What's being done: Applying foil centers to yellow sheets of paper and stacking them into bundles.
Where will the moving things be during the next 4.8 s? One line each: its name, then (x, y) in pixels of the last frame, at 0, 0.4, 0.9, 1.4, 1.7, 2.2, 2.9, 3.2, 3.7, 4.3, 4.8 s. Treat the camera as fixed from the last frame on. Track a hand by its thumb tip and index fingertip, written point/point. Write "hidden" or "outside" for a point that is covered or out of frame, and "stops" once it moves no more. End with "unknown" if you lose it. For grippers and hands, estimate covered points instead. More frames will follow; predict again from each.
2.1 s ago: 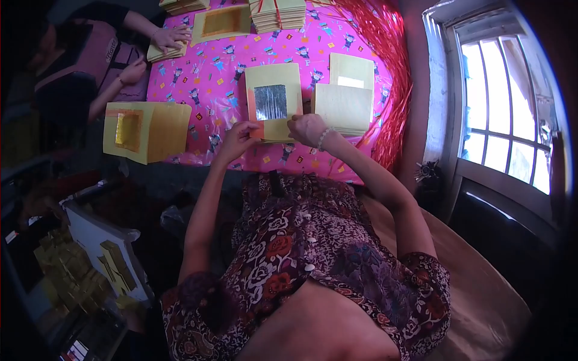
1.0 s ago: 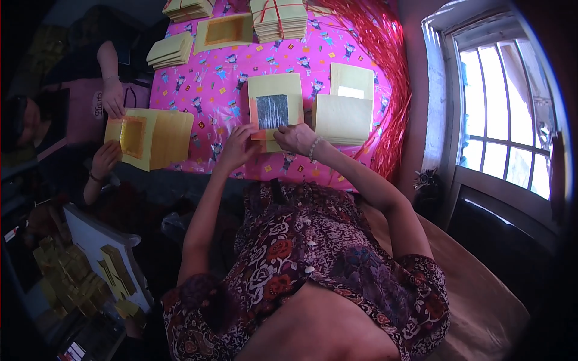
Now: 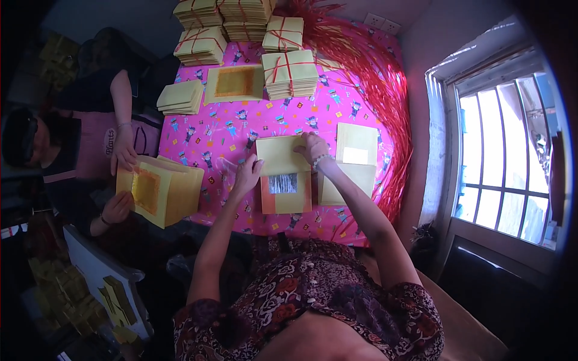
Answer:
yellow silver-foil paper sheaf: (283, 155) (282, 154) (283, 153) (282, 149) (283, 151) (281, 150) (311, 154) (342, 178) stops
left hand: (262, 161)/(255, 163) (262, 159)/(255, 163) (280, 164)/(274, 162) (281, 166)/(274, 161) (281, 165)/(273, 162) (261, 158)/(251, 157) (283, 165)/(279, 149) (321, 183)/(317, 169) (324, 185)/(317, 176) (323, 185)/(316, 178) (329, 183)/(317, 168)
right hand: (294, 149)/(304, 137) (293, 148)/(304, 140) (292, 148)/(304, 141) (290, 171)/(295, 164) (290, 172)/(295, 165) (289, 170)/(289, 164) (344, 163)/(363, 145) (365, 182)/(370, 174) (356, 185)/(364, 178) stops

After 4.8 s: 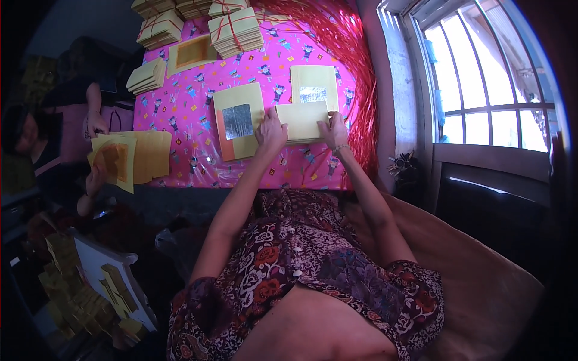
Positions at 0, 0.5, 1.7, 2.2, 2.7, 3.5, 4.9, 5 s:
left hand: (288, 125)/(273, 113) (297, 148)/(297, 101) (295, 130)/(280, 94) (286, 130)/(275, 127) (291, 130)/(274, 128) (304, 159)/(292, 147) (279, 159)/(278, 151) (272, 157)/(270, 150)
right hand: (320, 122)/(330, 115) (322, 121)/(336, 119) (310, 131)/(321, 125) (313, 124)/(319, 126) (320, 124)/(315, 106) (315, 137)/(308, 116) (308, 135)/(308, 111) (305, 134)/(305, 110)

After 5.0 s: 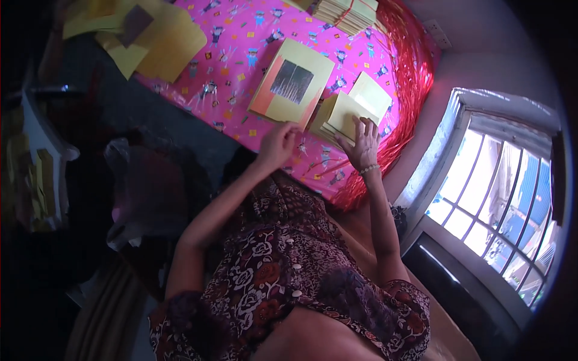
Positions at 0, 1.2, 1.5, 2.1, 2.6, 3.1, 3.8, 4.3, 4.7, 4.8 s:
yellow silver-foil paper sheaf: (350, 116) (368, 133) stops
yellow silver-foil paper sheaf: (292, 82) (296, 86) (296, 87) (296, 85) (293, 83) (298, 71) stops
left hand: (296, 136)/(299, 128) (259, 119)/(267, 103) (260, 120)/(266, 103) (258, 119)/(267, 101) (269, 81)/(266, 77) (277, 70)/(270, 66) (278, 69)/(274, 59) (288, 84)/(284, 71) (292, 87)/(285, 70) (293, 86)/(285, 68)
right hand: (339, 137)/(356, 117) (292, 121)/(298, 120) (291, 122)/(298, 120) (292, 117)/(300, 117) (304, 106)/(318, 98) (314, 82)/(323, 87) (313, 81)/(323, 84) (316, 82)/(329, 79) (300, 94)/(306, 91) (300, 96)/(304, 92)

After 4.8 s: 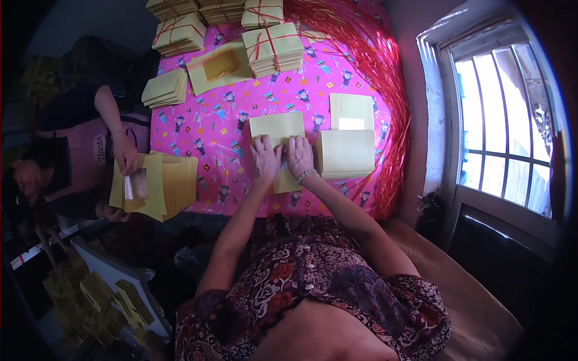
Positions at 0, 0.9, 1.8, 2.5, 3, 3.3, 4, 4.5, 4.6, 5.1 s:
yellow silver-foil paper sheaf: (277, 129) (279, 130) (339, 137) (336, 154) stops
thin pile of yellow silver-foil sheets: (351, 121) (351, 121) (351, 121) (351, 121) (351, 121) (351, 121) (345, 118) (338, 116) (339, 110) (339, 81)
left hand: (280, 145)/(266, 136) (256, 139)/(248, 138) (310, 142)/(308, 137) (316, 162)/(308, 157) (316, 162)/(306, 153) (316, 157)/(307, 153) (335, 172)/(330, 149) (328, 174)/(331, 160) stops
right hand: (290, 148)/(292, 144) (286, 149)/(287, 142) (356, 141)/(361, 134) (352, 161)/(361, 155) (351, 159)/(353, 154) (358, 148)/(355, 152) (360, 123)/(368, 126) (350, 108)/(354, 109) (350, 100)/(355, 100) (339, 101)/(348, 88)

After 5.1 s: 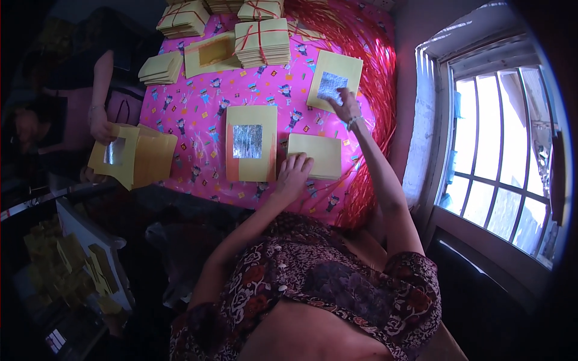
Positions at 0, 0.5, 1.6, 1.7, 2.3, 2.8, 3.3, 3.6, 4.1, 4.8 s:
yellow sheet with silver foil: hidden (144, 121) (144, 121) (144, 121) (156, 87) (281, 46) (357, 70) (350, 76) (344, 84) (337, 84)
left hand: (305, 173)/(313, 159) (298, 180)/(302, 161) (220, 147)/(218, 143) (219, 145)/(218, 142) (191, 108)/(171, 98) (251, 53)/(253, 49) (322, 70)/(319, 65) (321, 73)/(320, 68) (322, 82)/(315, 78) (320, 87)/(315, 78)
right hand: (331, 103)/(342, 92) (308, 142)/(316, 128) (251, 101)/(261, 93) (246, 94)/(260, 87) (226, 88)/(224, 79) (320, 58)/(324, 51) (360, 90)/(359, 86) (353, 94)/(353, 90) (351, 93)/(358, 95) (356, 98)/(360, 96)

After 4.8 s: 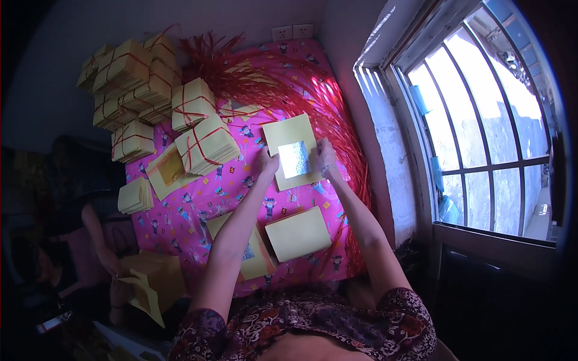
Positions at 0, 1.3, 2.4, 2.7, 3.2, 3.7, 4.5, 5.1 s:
yellow silver-foil paper sheaf: (250, 248) (250, 248) (250, 248) (250, 248) (242, 241) (241, 240) (241, 241) (236, 232)
left hand: (281, 155)/(274, 148) (254, 238)/(251, 230) (251, 267)/(243, 258) (250, 265)/(246, 255) (244, 263)/(243, 258) (241, 258)/(241, 255) (242, 261)/(235, 248) (228, 235)/(225, 236)
right hand: (319, 150)/(322, 146) (292, 200)/(290, 188) (271, 255)/(267, 250) (273, 257)/(271, 251) (266, 252)/(269, 248) (263, 251)/(267, 247) (265, 248)/(266, 244) (258, 236)/(261, 224)

